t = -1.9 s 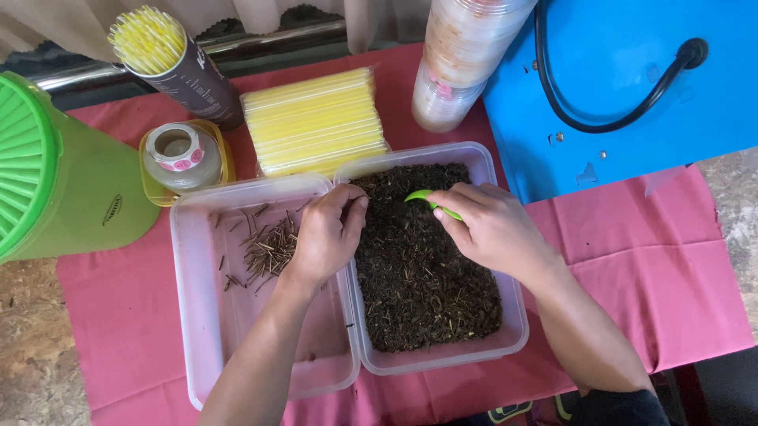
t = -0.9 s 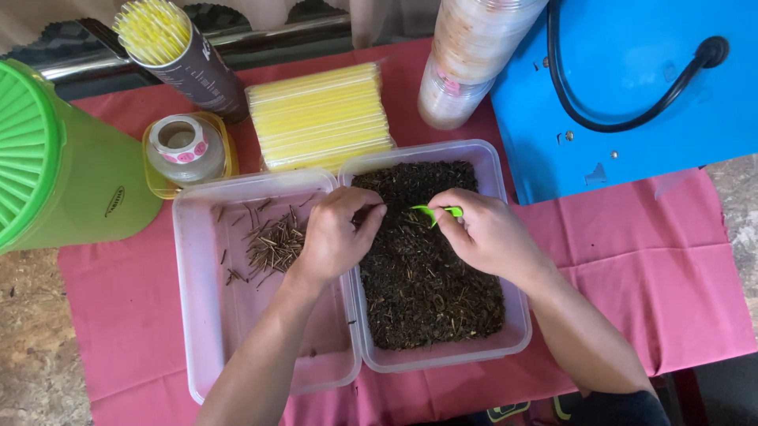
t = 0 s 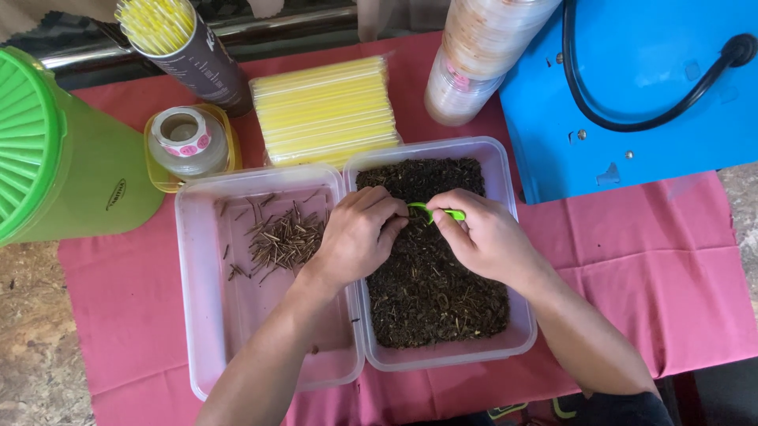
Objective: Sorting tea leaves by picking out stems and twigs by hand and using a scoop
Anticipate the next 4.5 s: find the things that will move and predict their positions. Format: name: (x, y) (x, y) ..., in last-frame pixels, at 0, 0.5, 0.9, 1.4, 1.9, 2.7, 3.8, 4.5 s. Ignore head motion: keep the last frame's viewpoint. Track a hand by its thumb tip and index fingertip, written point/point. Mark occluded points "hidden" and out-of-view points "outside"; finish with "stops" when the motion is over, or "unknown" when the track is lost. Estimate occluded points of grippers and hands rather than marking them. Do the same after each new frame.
green plastic scoop: (435, 212) (445, 194) (428, 235) (432, 209) (429, 205) (424, 200) (417, 208) (409, 182)
left hand: (403, 219)/(405, 215) (389, 200)/(392, 209) (378, 193)/(384, 202) (355, 174)/(370, 196) (381, 188)/(379, 200) (289, 225)/(289, 215) (374, 201)/(377, 200) (357, 194)/(366, 193)
right hand: (435, 208)/(426, 209) (458, 205)/(446, 202) (446, 238)/(433, 242) (447, 218)/(433, 213) (441, 207)/(432, 202) (434, 206)/(422, 192) (430, 219)/(413, 210) (430, 204)/(403, 181)

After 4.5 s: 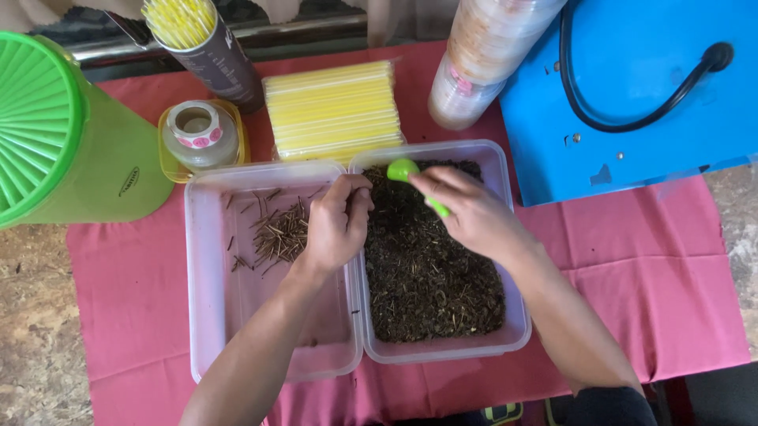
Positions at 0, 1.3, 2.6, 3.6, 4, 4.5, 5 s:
green plastic scoop: (412, 179) (404, 196) (440, 203) (456, 196) (426, 173) (388, 175) (416, 204)
right hand: (431, 201)/(406, 178) (418, 207)/(399, 188) (456, 200)/(435, 201) (476, 198)/(461, 203) (450, 184)/(428, 172) (403, 195)/(380, 168) (425, 206)/(405, 197)

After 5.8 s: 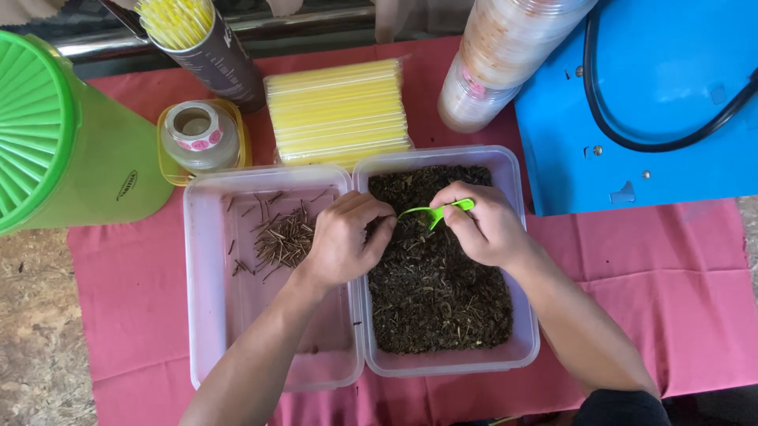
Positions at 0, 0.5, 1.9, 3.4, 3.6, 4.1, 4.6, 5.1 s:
green plastic scoop: (435, 213) (429, 220) (465, 217) (448, 218) (449, 217) (456, 210) (439, 219) (431, 205)
left hand: (391, 217)/(393, 218) (408, 228)/(393, 217) (385, 204)/(389, 199) (407, 232)/(401, 228) (404, 226)/(402, 226) (402, 223)/(403, 222) (341, 232)/(344, 236) (296, 223)/(299, 217)
right hand: (446, 202)/(430, 207) (436, 212)/(420, 214) (477, 219)/(475, 219) (471, 206)/(458, 208) (468, 205)/(457, 207) (471, 217)/(465, 215) (458, 211)/(452, 216) (454, 209)/(444, 207)

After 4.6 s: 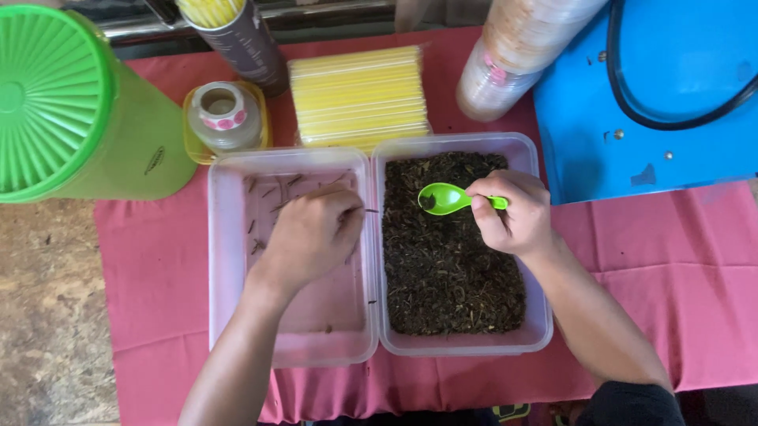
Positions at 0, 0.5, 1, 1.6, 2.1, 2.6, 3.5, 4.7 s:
green plastic scoop: (456, 199) (448, 186) (469, 175) (481, 163) (455, 197) (474, 192) (478, 186) (457, 192)
left hand: (358, 211)/(360, 216) (314, 203)/(316, 198) (394, 189)/(398, 189) (386, 186)/(394, 186) (387, 187)/(395, 186) (388, 188)/(396, 187) (387, 188)/(394, 186) (393, 193)/(397, 188)
right hand: (475, 191)/(468, 197) (471, 190)/(461, 188) (477, 189)/(473, 185) (498, 173)/(486, 174) (453, 195)/(458, 207) (476, 184)/(473, 196) (480, 178)/(490, 199) (471, 200)/(475, 210)

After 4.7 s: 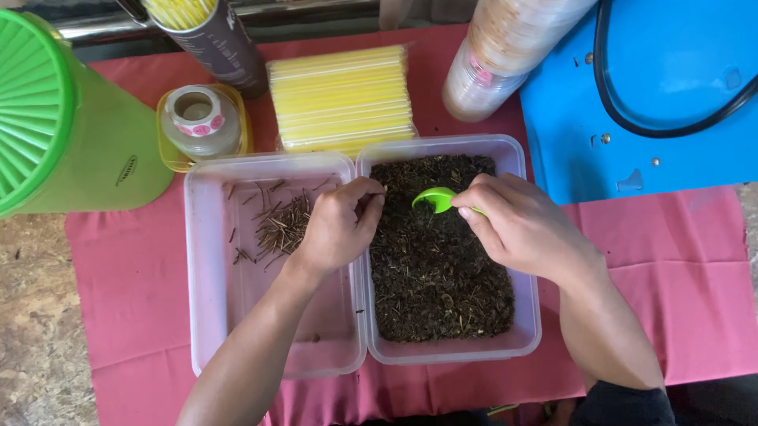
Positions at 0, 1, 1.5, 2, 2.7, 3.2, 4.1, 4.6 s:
green plastic scoop: (444, 200) (452, 231) (446, 206) (441, 203) (440, 197) (425, 198) (450, 195) (434, 207)
right hand: (458, 209)/(463, 218) (465, 214)/(459, 229) (461, 194)/(460, 206) (458, 193)/(456, 202) (457, 196)/(455, 203) (443, 191)/(439, 200) (468, 195)/(467, 202) (439, 208)/(429, 203)

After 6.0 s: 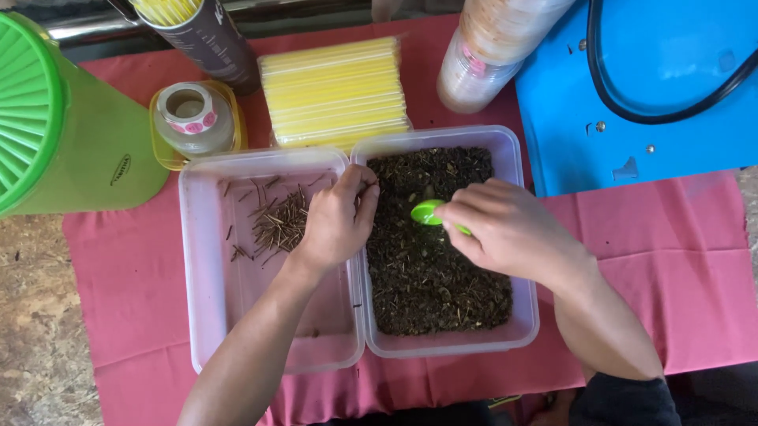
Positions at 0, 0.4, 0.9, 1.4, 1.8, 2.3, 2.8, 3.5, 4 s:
green plastic scoop: (435, 214) (445, 236) (451, 236) (455, 219) (433, 214) (453, 194) (459, 211) (460, 208) (447, 234)
right hand: (451, 221)/(457, 238) (449, 221)/(455, 240) (454, 216)/(461, 237) (466, 197)/(480, 219) (444, 200)/(447, 221) (470, 192)/(476, 213) (474, 205)/(490, 232) (477, 198)/(486, 223) (458, 225)/(485, 243)

